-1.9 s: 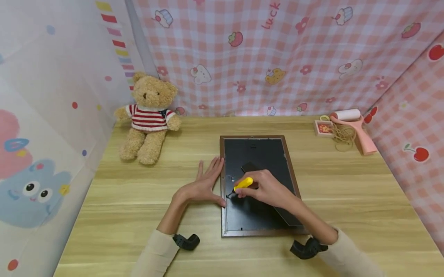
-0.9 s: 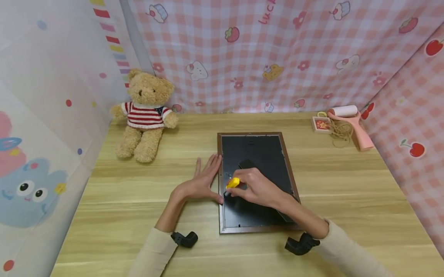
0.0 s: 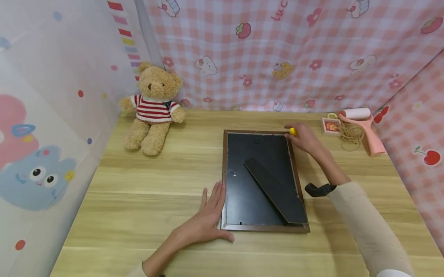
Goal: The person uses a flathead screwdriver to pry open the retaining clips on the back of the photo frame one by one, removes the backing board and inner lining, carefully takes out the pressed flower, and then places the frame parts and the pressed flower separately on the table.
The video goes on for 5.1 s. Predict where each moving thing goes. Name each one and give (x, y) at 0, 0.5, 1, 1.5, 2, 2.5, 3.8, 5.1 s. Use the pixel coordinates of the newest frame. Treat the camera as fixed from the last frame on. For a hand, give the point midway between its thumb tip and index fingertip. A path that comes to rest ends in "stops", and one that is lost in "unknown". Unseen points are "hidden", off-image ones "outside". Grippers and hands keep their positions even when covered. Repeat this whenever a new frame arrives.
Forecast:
yellow-handled screwdriver: (293, 132) (299, 133) (316, 146) (324, 163) (330, 193) (316, 157) (241, 146) (228, 141)
brown wooden photo frame: (262, 179) (259, 177) (256, 164) (259, 162) (264, 167) stops
black backing board with stand: (262, 178) (259, 177) (256, 164) (259, 162) (264, 167) stops
left hand: (228, 207) (220, 195) (201, 165) (208, 153) (216, 144) (223, 147) (215, 155) (215, 155)
right hand: (281, 132) (288, 138) (303, 150) (309, 166) (314, 194) (299, 151) (235, 146) (222, 145)

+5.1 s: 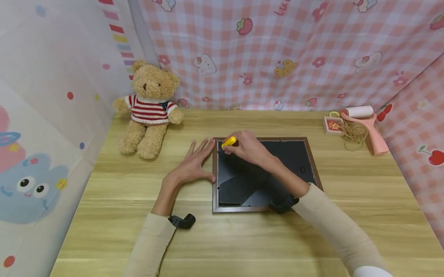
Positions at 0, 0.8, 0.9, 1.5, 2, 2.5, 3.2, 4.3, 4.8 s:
yellow-handled screwdriver: (228, 143) (242, 166) (243, 169) (241, 175) (238, 178) (226, 175) (295, 128) (309, 145) (311, 148)
brown wooden photo frame: (266, 173) (266, 173) (266, 173) (266, 173) (266, 173) (266, 173) (266, 173) (257, 169) (257, 169)
black backing board with stand: (266, 173) (266, 173) (266, 173) (266, 173) (266, 173) (266, 173) (266, 173) (257, 169) (257, 169)
left hand: (215, 158) (215, 168) (214, 170) (215, 170) (214, 171) (214, 171) (217, 182) (202, 170) (201, 168)
right hand: (222, 147) (235, 170) (235, 173) (234, 177) (231, 178) (220, 181) (281, 131) (296, 149) (297, 151)

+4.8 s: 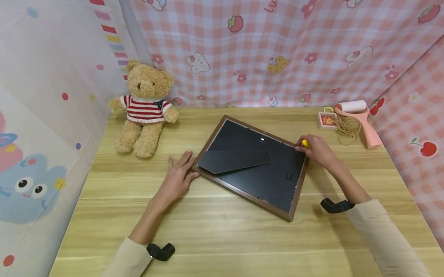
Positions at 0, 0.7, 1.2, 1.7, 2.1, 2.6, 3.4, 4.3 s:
yellow-handled screwdriver: (305, 143) (322, 171) (337, 195) (317, 165) (287, 141) (312, 138) (371, 154) (381, 171)
brown wooden photo frame: (253, 165) (263, 176) (264, 178) (251, 180) (247, 175) stops
black backing board with stand: (253, 165) (263, 176) (263, 178) (251, 180) (247, 175) stops
left hand: (197, 166) (213, 188) (217, 149) (208, 161) (208, 166) (209, 165) (211, 161) (213, 158)

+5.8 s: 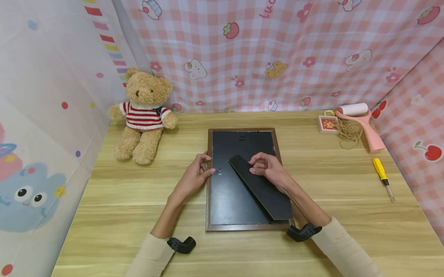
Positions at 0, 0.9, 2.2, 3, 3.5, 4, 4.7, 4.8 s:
black backing board with stand: (246, 177) (245, 174) (289, 173) (338, 195) (349, 196) (349, 197) (353, 197) (353, 197)
left hand: (213, 164) (213, 167) (251, 153) (307, 179) (319, 182) (317, 182) (226, 159) (217, 160)
right hand: (248, 166) (272, 157) (318, 161) (363, 181) unknown

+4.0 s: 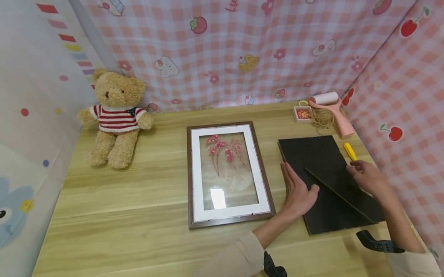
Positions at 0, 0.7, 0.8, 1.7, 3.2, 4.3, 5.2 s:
pale pink pressed flower sprig: (238, 149) (238, 149) (238, 149) (236, 151) (280, 118) stops
left hand: (294, 170) (205, 156) (197, 157) (192, 165) stops

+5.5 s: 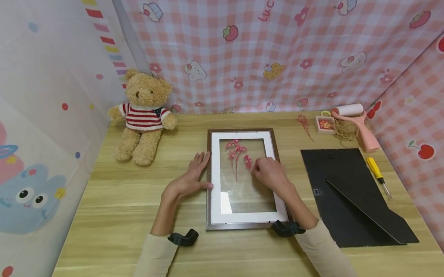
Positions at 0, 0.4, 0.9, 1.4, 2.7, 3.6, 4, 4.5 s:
small pink pressed flower sprig: (248, 162) (248, 161) (272, 143) (284, 137) (298, 124) stops
right hand: (252, 172) (253, 169) (274, 153) (287, 145) (296, 135) (235, 169) stops

